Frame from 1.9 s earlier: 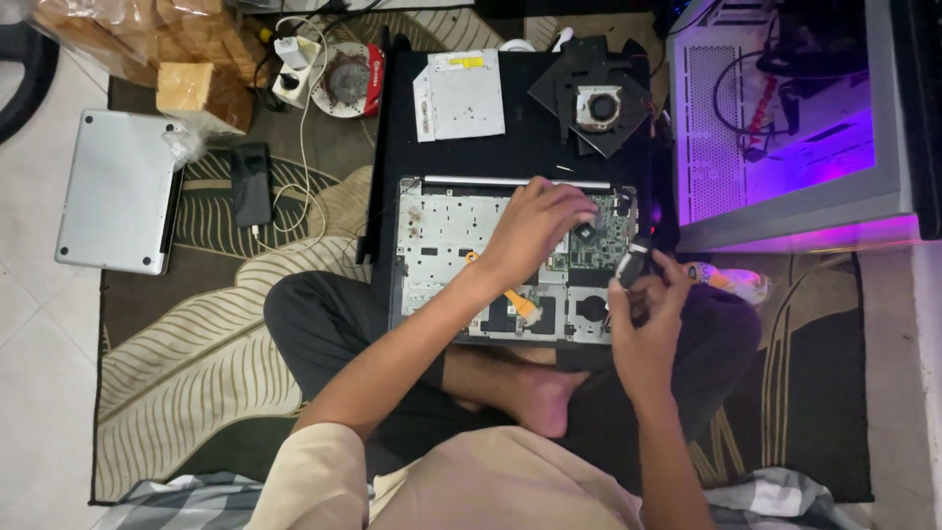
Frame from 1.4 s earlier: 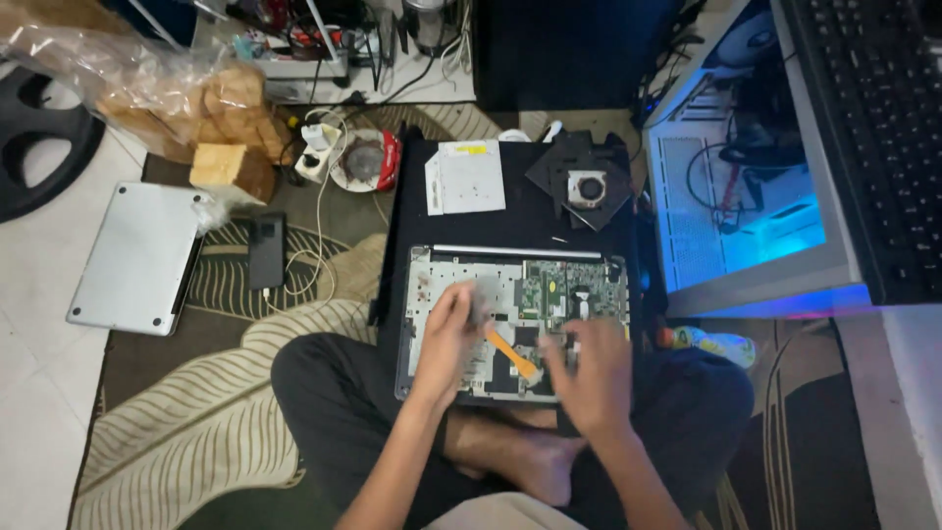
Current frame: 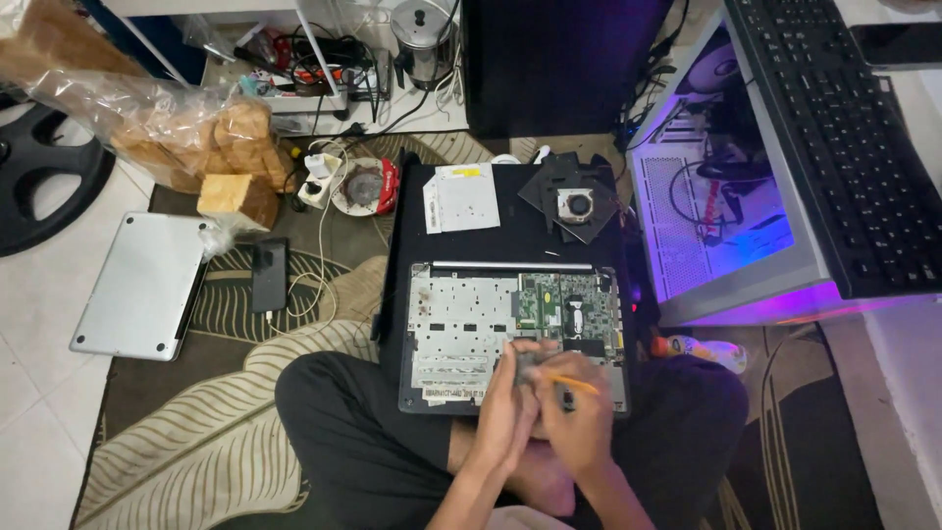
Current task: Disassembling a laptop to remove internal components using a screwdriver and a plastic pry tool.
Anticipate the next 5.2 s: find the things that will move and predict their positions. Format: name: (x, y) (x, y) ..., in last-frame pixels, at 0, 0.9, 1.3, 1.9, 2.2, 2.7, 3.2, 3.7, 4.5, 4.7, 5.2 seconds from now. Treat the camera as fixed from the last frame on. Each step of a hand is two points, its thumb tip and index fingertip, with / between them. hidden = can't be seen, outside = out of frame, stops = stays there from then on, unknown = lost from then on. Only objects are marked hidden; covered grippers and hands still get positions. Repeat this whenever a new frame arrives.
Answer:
orange-handled brush: (567, 381) (584, 369) (569, 372) (590, 350) (592, 360) (557, 373) (566, 379) (597, 366) (619, 342) (603, 339) (585, 356)
left hand: (508, 347)/(545, 352) (540, 355)/(541, 332) (503, 343)/(564, 335) (519, 340)/(561, 332) (524, 338)/(557, 323) (492, 326)/(537, 309) (501, 331)/(523, 333) (519, 341)/(524, 320) (533, 360)/(521, 338) (533, 359)/(524, 343) (549, 368)/(526, 347)
right hand: (535, 371)/(537, 373) (546, 364)/(548, 364) (543, 366)/(538, 366) (553, 346)/(552, 348) (562, 346)/(554, 347) (529, 380)/(528, 380) (530, 379)/(531, 382) (561, 361)/(560, 368) (577, 348)/(577, 355) (567, 345)/(569, 352) (552, 351)/(560, 368)

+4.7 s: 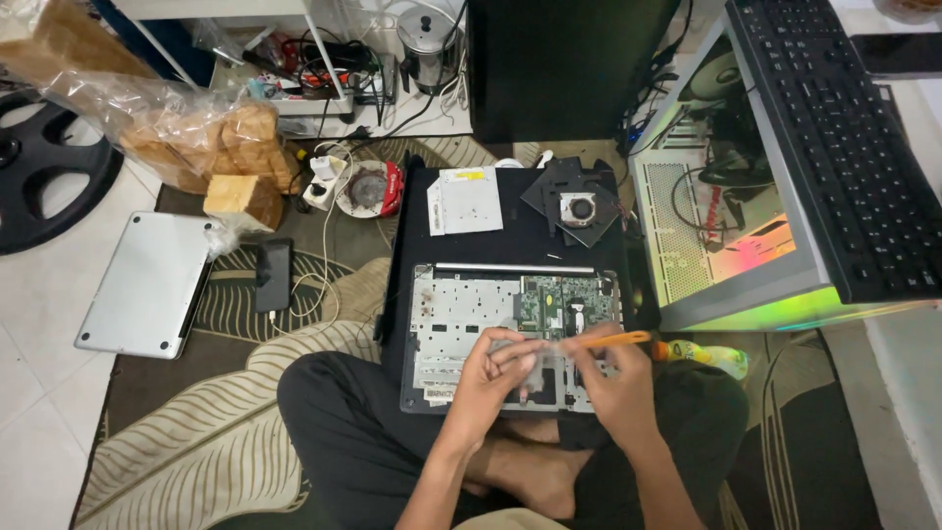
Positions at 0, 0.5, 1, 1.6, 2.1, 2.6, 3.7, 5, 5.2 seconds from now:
orange-handled brush: (603, 342) (585, 359) (619, 340) (598, 355) (557, 370) (583, 344) (566, 364) (555, 413) (550, 400)
small grey metal heatsink plate: (525, 353) (522, 365) (523, 352) (524, 361) (511, 355) (530, 324) (519, 343) (558, 180) (562, 181)
left hand: (533, 361)/(524, 345) (550, 370)/(527, 350) (538, 360)/(533, 346) (535, 358)/(534, 353) (491, 336)/(538, 353) (501, 293)/(556, 282) (499, 298)/(562, 315) (562, 173)/(556, 166) (560, 187)/(557, 180)
right hand: (568, 347)/(569, 354) (553, 353)/(560, 371) (579, 340)/(580, 342) (552, 359)/(551, 363) (522, 370)/(520, 371) (541, 332)/(550, 338) (529, 353)/(535, 357) (528, 419)/(530, 435) (530, 412)/(533, 431)

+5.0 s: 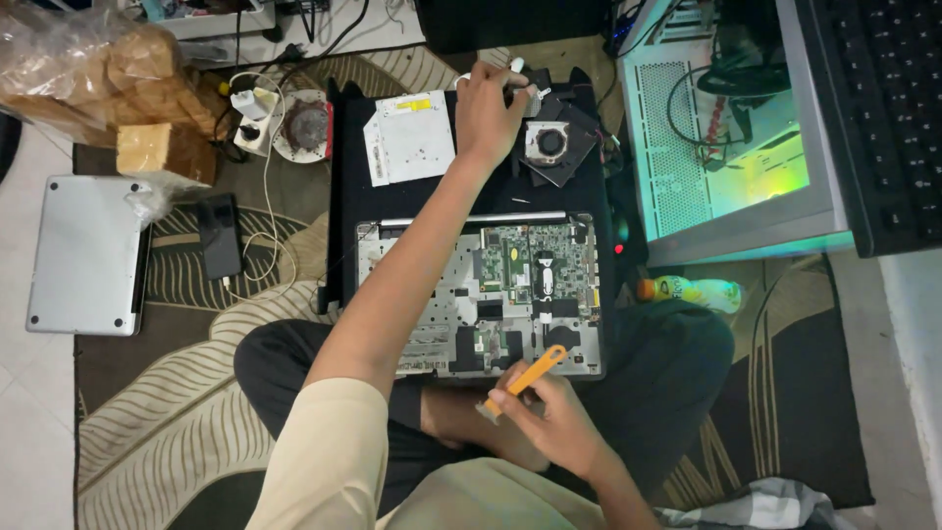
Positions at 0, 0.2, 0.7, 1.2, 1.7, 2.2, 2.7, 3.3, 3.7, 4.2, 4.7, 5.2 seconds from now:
orange-handled brush: (524, 381) (520, 366) (462, 350) (469, 335) (459, 330) (589, 275) (527, 278) (493, 233) (507, 233) (497, 257) (502, 238) (498, 240)
black and silver screwdriver: (546, 280) (546, 280) (546, 280) (546, 280) (458, 307) (460, 320) (412, 284) (421, 299) stops
left hand: (530, 88)/(524, 78) (523, 112)/(521, 101) (463, 328)/(465, 341) (463, 308)/(464, 321) (450, 303)/(444, 330) (494, 331)/(496, 295) (419, 294)/(419, 281) (421, 297)/(428, 278) stops
right hand: (494, 391)/(498, 405) (497, 382)/(503, 399) (499, 364)/(504, 376) (535, 295)/(560, 294) (485, 316)/(484, 304) (557, 284)/(570, 288) (526, 279)/(532, 280) (487, 241)/(489, 247) (518, 236)/(499, 231) (520, 252)/(492, 235) (514, 241)/(515, 236) (497, 257)/(495, 228)

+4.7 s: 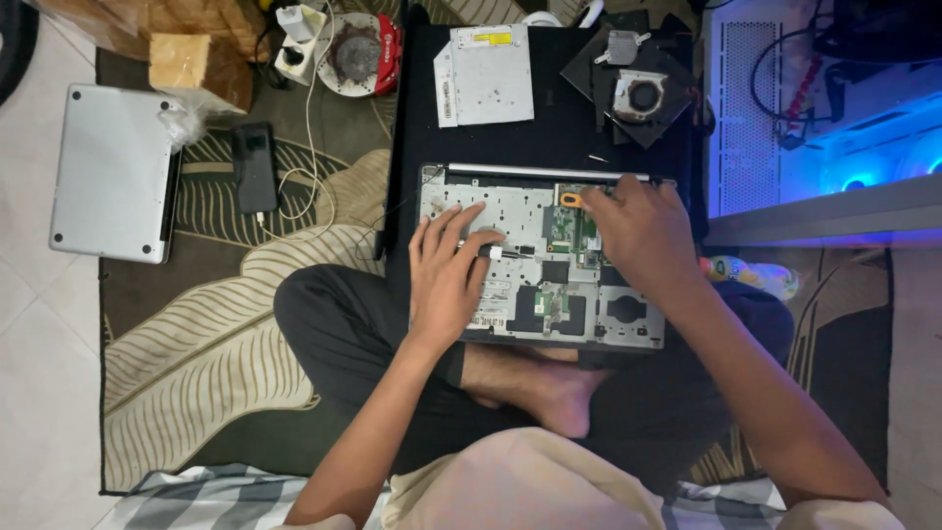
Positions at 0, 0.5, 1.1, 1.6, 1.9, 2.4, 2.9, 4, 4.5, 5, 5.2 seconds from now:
orange-handled brush: (574, 200) (572, 202) (567, 215) (567, 216) (587, 192) (575, 229) (602, 187) (685, 194) (688, 286) (697, 303) (671, 298)
right hand: (588, 205)/(587, 199) (568, 220)/(570, 188) (581, 217)/(566, 192) (594, 217)/(564, 197) (590, 201)/(592, 203) (569, 230)/(565, 234) (594, 207)/(588, 210) (706, 188)/(692, 191) (702, 279)/(684, 286) (692, 309)/(675, 313) (671, 300)/(661, 306)

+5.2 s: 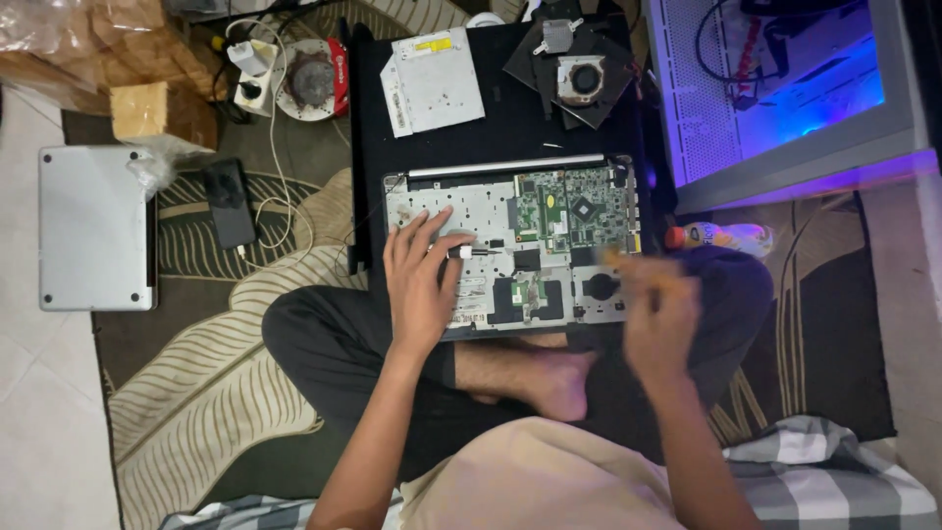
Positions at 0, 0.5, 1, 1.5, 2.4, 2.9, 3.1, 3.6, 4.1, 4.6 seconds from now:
orange-handled brush: (640, 271) (598, 278) (656, 250) (618, 285) (609, 277) (612, 279) (626, 268) (568, 268) (571, 174) (532, 210)
right hand: (641, 273)/(632, 280) (602, 271)/(598, 275) (641, 255)/(631, 257) (619, 278)/(612, 287) (608, 289)/(603, 269) (610, 286)/(605, 272) (619, 274)/(606, 265) (568, 260)/(558, 266) (551, 183)/(546, 188) (531, 207)/(529, 217)

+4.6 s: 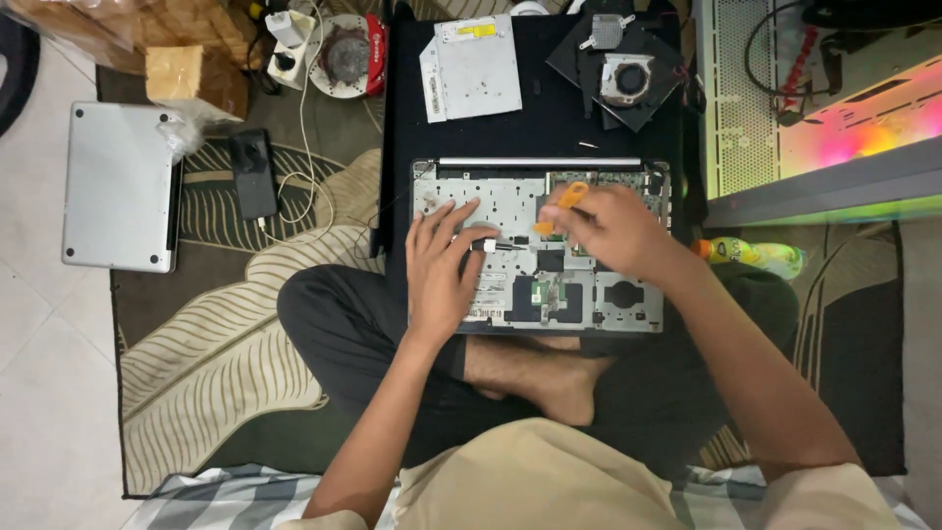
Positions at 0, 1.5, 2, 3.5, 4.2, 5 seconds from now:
orange-handled brush: (561, 209) (578, 271) (589, 225) (665, 313) (524, 254) (418, 252)
black and silver screwdriver: (489, 244) (488, 245) (490, 244) (490, 247) (425, 254) (347, 325)
left hand: (481, 249)/(496, 237) (481, 248)/(496, 235) (481, 248)/(496, 237) (481, 249)/(498, 238) (433, 252)/(446, 242) (366, 324)/(375, 318)
right hand: (560, 206)/(556, 216) (584, 266)/(581, 275) (585, 228)/(571, 238) (670, 303)/(652, 312) (522, 261)/(513, 256) (410, 257)/(425, 273)

